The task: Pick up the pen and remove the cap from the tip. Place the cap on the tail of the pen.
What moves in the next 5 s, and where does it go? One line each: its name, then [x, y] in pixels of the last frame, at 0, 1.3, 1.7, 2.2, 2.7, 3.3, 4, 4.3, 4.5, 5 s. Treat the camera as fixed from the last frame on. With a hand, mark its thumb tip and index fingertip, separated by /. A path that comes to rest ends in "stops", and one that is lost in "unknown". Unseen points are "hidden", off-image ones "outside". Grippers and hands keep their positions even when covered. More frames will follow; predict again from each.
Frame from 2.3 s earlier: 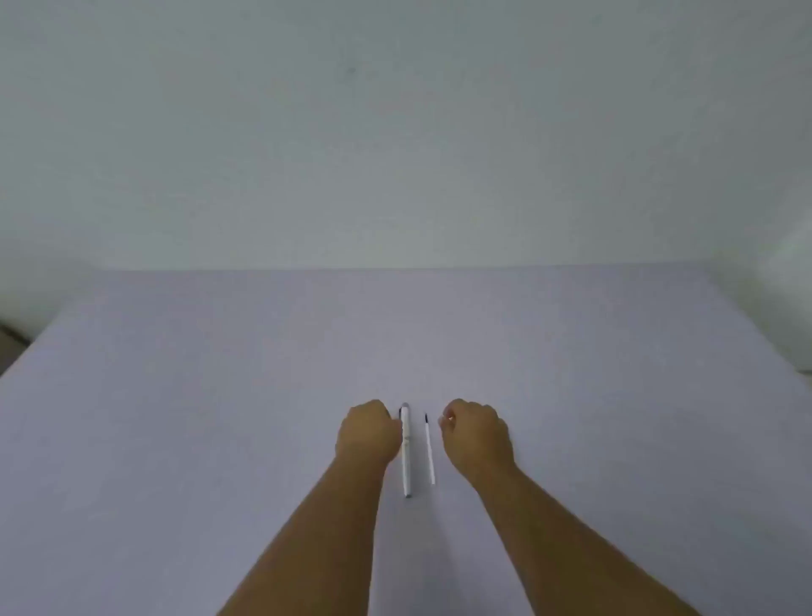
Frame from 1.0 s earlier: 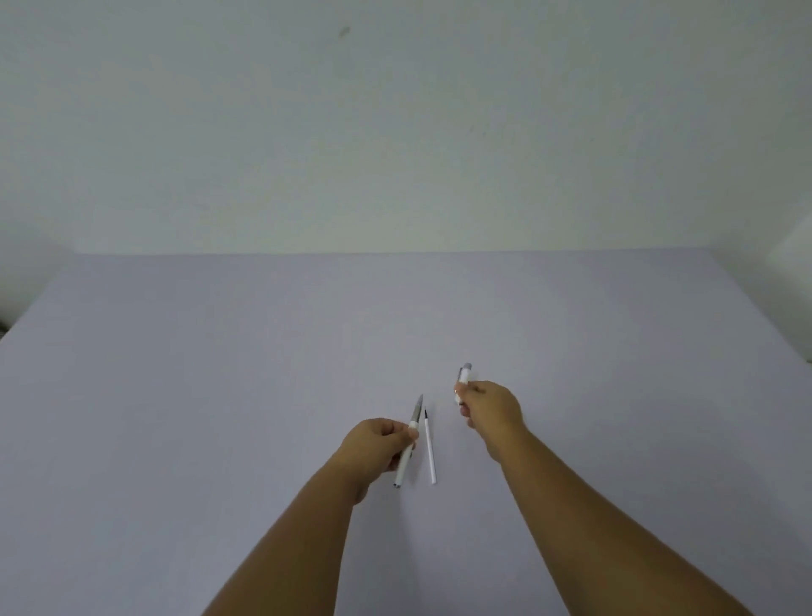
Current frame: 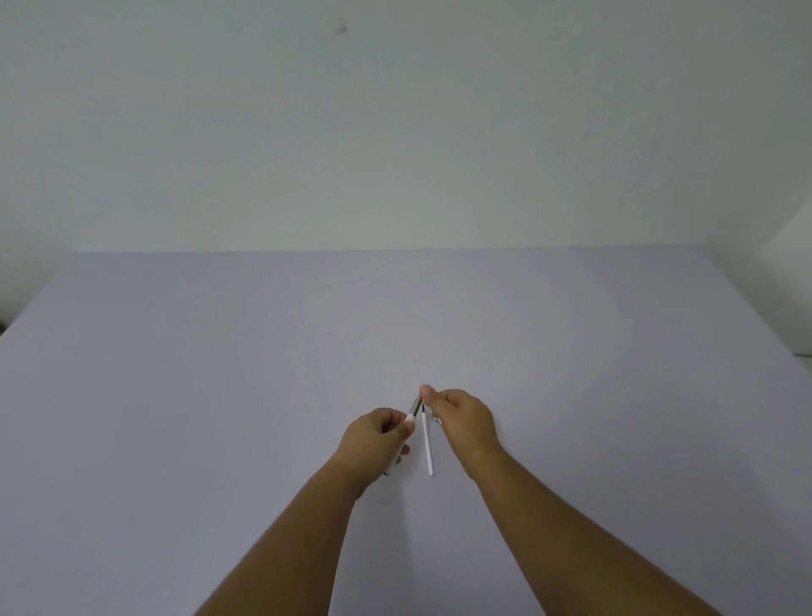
white pen barrel: [398, 446] [418, 423] [420, 422] [420, 421] [419, 422] [423, 423] [419, 415] [413, 417] stops
silver pen tip cone: [416, 405] [430, 410] [430, 410] [431, 412] [430, 410] [430, 411] [471, 364] [461, 420] stops
left hand: [410, 414]/[412, 424] [416, 415]/[425, 429] [417, 416]/[425, 429] [417, 416]/[425, 428] [415, 417]/[424, 429] [417, 418]/[427, 430] [415, 414]/[428, 416] [409, 417]/[422, 417] stops
right hand: [424, 386]/[429, 411] [431, 403]/[427, 402] [430, 398]/[428, 401] [433, 401]/[430, 402] [427, 394]/[428, 409] [429, 401]/[427, 405] [473, 355]/[475, 344] [470, 421]/[462, 416] [465, 416]/[459, 411] [466, 410]/[462, 403]

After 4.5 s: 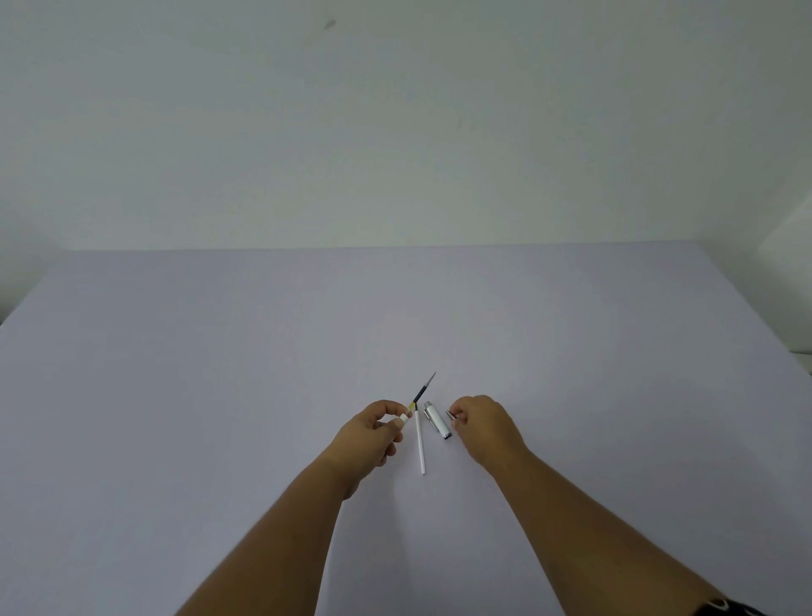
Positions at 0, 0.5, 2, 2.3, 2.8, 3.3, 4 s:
white pen refill: [420, 441] [420, 441] [420, 441] [420, 441] [414, 436] [434, 382] [443, 381]
clear refill with dark ink: [421, 391] [421, 392] [462, 424] [463, 430] [467, 443] stops
left hand: [401, 417]/[412, 417] [401, 418]/[413, 418] [399, 410]/[413, 410] [394, 407]/[402, 413] [386, 420]/[392, 420] [401, 426]/[409, 424] [409, 420]/[417, 420]
right hand: [458, 415]/[453, 409] [459, 408]/[456, 402] [475, 411]/[473, 417] [431, 409]/[436, 422] [423, 442]/[426, 442] [434, 389]/[426, 396] [442, 384]/[435, 393]

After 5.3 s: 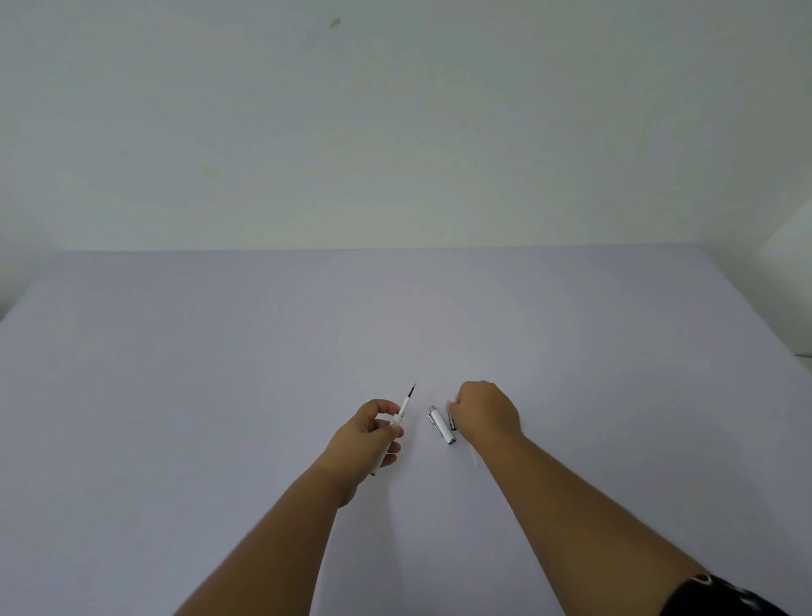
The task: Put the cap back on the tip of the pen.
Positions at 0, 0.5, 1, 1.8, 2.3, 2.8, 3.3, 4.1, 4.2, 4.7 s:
white pen barrel: [384, 447] [385, 442] [397, 443] [424, 420] [434, 416] [432, 413] [434, 409] stops
silver pen tip cone: [452, 418] [437, 381] [433, 378] [440, 397] [443, 402] [443, 399] [451, 388] [452, 395] [457, 389] [453, 397]
left hand: [394, 426]/[403, 416] [390, 423]/[404, 412] [404, 421]/[418, 410] [421, 422]/[429, 420] [429, 420]/[435, 417] [431, 421]/[435, 413] [429, 418]/[435, 412] [434, 418]/[440, 413] stops
right hand: [458, 399]/[464, 414] [442, 378]/[438, 386] [443, 366]/[438, 367] [443, 393]/[437, 394] [436, 378]/[448, 403] [438, 379]/[450, 401] [439, 385]/[440, 394] [442, 381]/[443, 397] [443, 386]/[443, 397] [443, 380]/[449, 400]

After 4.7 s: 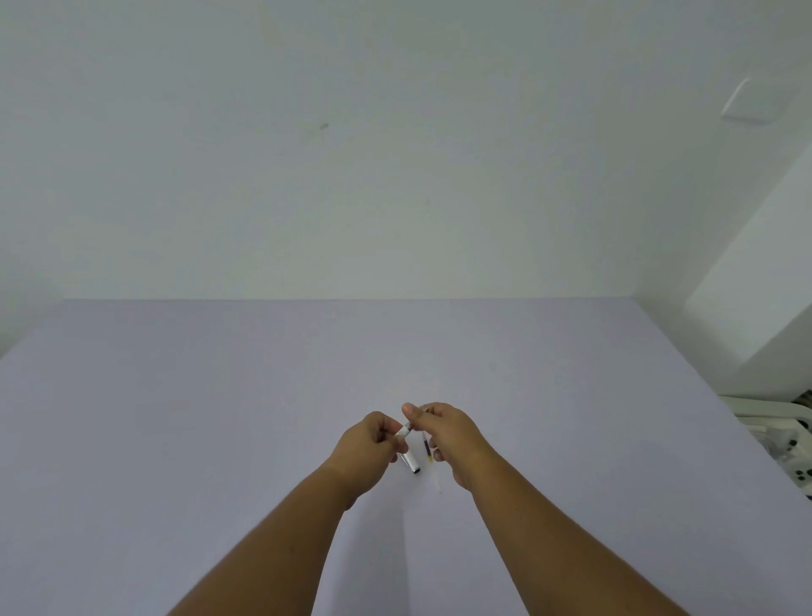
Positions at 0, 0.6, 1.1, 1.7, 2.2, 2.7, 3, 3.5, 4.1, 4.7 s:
white pen barrel: [401, 433] [396, 432] [374, 467] [371, 467] [384, 470] [386, 477] [385, 479] [382, 481] [390, 481] [389, 483]
white pen cap with clip: [411, 461] [411, 461] [408, 455] [400, 394] [398, 411] [402, 420] [402, 422] [387, 432] stops
silver pen tip cone: [414, 422] [411, 421] [385, 422] [381, 422] hidden hidden hidden hidden hidden hidden
clear refill with dark ink: [431, 458] [431, 458] [431, 458] [431, 458] [431, 458] [431, 458] [431, 458] [428, 450] [416, 447] [412, 449]
left hand: [396, 439]/[402, 438] [391, 436]/[396, 439] [384, 448]/[386, 443] [380, 459]/[382, 444] [394, 460]/[396, 451] [396, 467]/[397, 458] [394, 471]/[397, 461] [386, 470]/[382, 460] [393, 469]/[386, 464] [392, 470]/[385, 470]
right hand: [404, 406]/[410, 424] [406, 408]/[406, 421] [413, 435]/[412, 446] [398, 389]/[393, 391] [392, 409]/[392, 411] [393, 418]/[394, 424] [395, 421]/[394, 427] [441, 442]/[437, 446] [427, 459]/[421, 459] [417, 461]/[418, 463]

